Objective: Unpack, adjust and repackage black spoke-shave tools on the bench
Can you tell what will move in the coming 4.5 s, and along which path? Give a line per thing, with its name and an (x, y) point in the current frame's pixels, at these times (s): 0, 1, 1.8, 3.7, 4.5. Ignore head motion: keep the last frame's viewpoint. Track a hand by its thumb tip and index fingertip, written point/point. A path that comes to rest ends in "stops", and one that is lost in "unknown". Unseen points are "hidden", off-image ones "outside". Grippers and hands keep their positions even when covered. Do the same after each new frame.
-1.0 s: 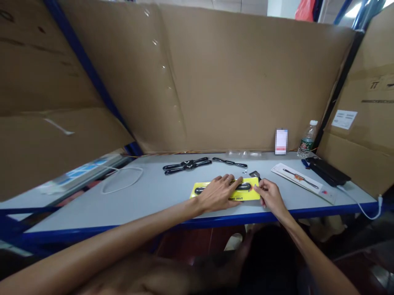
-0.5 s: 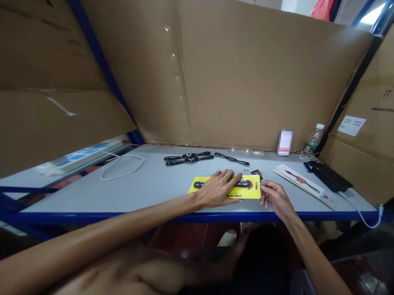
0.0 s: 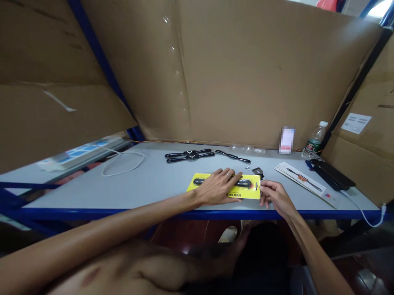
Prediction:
yellow backing card with white reverse: (225, 186) (256, 194) (259, 194) (330, 193) (305, 184)
left hand: (242, 201)/(243, 174) (241, 206)/(237, 185) (241, 205)/(239, 183) (232, 197)/(231, 181) (233, 197)/(231, 181)
right hand: (257, 188)/(257, 190) (284, 194)/(287, 199) (278, 193)/(279, 197) (380, 207)/(372, 209) (342, 198)/(329, 191)

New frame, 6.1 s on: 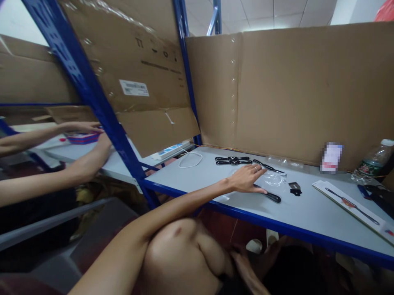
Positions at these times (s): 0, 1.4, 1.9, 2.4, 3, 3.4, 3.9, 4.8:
clear plastic blister cover: (259, 178) (255, 160) (249, 162) (252, 179) (255, 182) (261, 186) (260, 187) (264, 188)
left hand: (268, 195)/(267, 173) (262, 177)/(260, 156) (256, 174)/(253, 159) (261, 195)/(261, 176) (262, 197)/(262, 177) (275, 210)/(277, 184) (272, 209)/(276, 185) (272, 206)/(278, 183)

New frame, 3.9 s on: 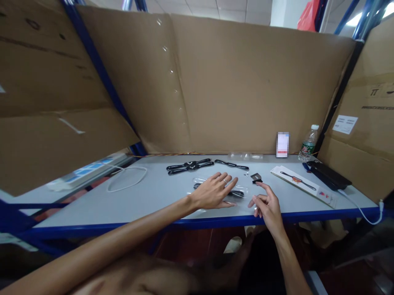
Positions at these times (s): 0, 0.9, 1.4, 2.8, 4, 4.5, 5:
clear plastic blister cover: (220, 187) (223, 186) (249, 162) (239, 155) hidden (245, 156) (245, 156)
black spokeshave: (219, 190) (219, 190) (219, 190) (218, 191) (216, 187) (216, 183) (224, 181)
left hand: (236, 204)/(238, 180) (236, 202)/(239, 177) (232, 182)/(239, 166) (219, 196)/(220, 188) (220, 194)/(217, 187) (219, 187)/(214, 182) (224, 185)/(220, 180)
right hand: (253, 194)/(255, 183) (255, 192)/(257, 195) (283, 179)/(285, 182) (247, 155)/(246, 155) unknown

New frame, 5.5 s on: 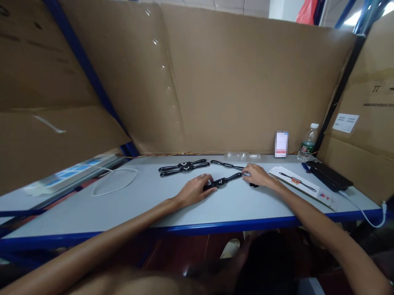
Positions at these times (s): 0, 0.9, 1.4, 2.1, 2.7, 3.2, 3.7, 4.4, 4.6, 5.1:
left hand: (216, 187)/(212, 184) (217, 185)/(215, 184) (221, 186)/(213, 188) (219, 182)/(214, 188) stops
right hand: (245, 176)/(242, 174) (223, 180)/(227, 180) (224, 182)/(228, 181) (224, 183)/(226, 180) (226, 182)/(229, 181) (229, 181)/(223, 183) (227, 180)/(223, 179) stops

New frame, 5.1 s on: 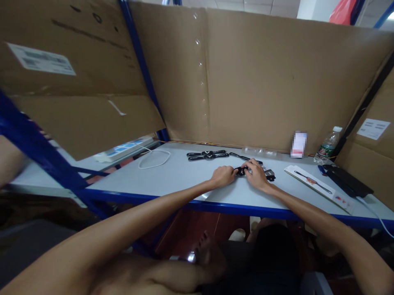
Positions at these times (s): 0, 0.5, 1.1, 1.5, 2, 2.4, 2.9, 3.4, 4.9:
left hand: (237, 171)/(232, 177) (238, 173)/(232, 178) (237, 173)/(232, 177) (237, 174)/(231, 178) (237, 173)/(231, 178) (237, 173)/(232, 177) (236, 171)/(232, 178) (236, 171)/(233, 176) (228, 171)/(226, 170)

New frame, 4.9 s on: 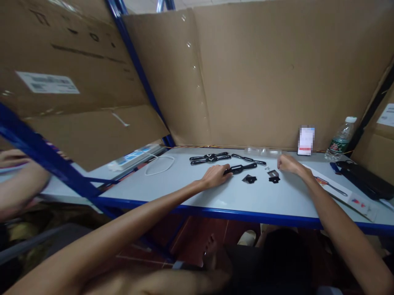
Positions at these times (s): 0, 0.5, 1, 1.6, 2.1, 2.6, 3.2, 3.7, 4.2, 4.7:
black spokeshave: (236, 170) (242, 162) (244, 160) stops
black spokeshave: (211, 159) (211, 159) (211, 159) (211, 159) (211, 159) (210, 159) (207, 163) (219, 167) (234, 168) (233, 167)
small black cap iron: (249, 179) (249, 179) (249, 179) (252, 177) (264, 176) (262, 178) hidden hidden hidden hidden
small square metal blade: (248, 177) (248, 177) (248, 177) (248, 177) (248, 177) (248, 177) (250, 176) (249, 177) (254, 174) (239, 170)
left hand: (230, 173)/(229, 172) (234, 165)/(236, 164) (235, 161)/(237, 158) (251, 181)/(253, 177) (262, 180)/(266, 173) (205, 164)/(203, 159) (203, 170)/(201, 169) (217, 170)/(212, 172) (234, 170)/(231, 178) (233, 170)/(234, 175)

